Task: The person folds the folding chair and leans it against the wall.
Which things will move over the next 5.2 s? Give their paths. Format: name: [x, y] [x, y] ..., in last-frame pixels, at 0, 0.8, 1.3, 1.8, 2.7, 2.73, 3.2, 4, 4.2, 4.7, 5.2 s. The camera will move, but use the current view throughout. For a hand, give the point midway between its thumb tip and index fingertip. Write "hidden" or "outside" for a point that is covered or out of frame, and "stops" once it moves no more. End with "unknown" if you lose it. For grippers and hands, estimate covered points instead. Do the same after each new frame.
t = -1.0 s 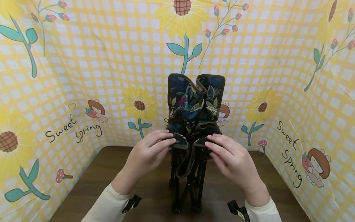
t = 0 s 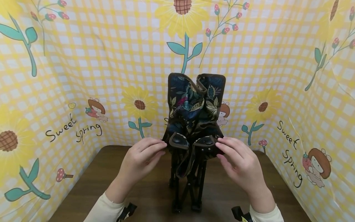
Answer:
left hand: [161, 148] [159, 154] [161, 159] [160, 163] [162, 169] [162, 169] [163, 171] [164, 173] [164, 174] stops
right hand: [210, 149] [213, 152] [215, 156] [219, 160] [218, 164] [218, 164] [217, 167] [212, 169] [211, 170] [209, 172] [206, 174]

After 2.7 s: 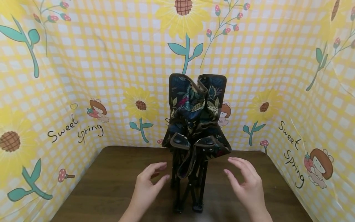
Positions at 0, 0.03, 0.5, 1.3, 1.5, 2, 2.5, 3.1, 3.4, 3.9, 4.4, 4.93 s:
left hand: [163, 169] [163, 169] [164, 171] [165, 174] [165, 174] [166, 175] [167, 177] [168, 177] [169, 178] [168, 178] [169, 181] [169, 182]
right hand: [219, 165] [219, 165] [218, 167] [214, 169] [212, 170] [210, 172] [207, 175] [204, 174] [203, 174] [203, 177] [201, 180] [200, 181]

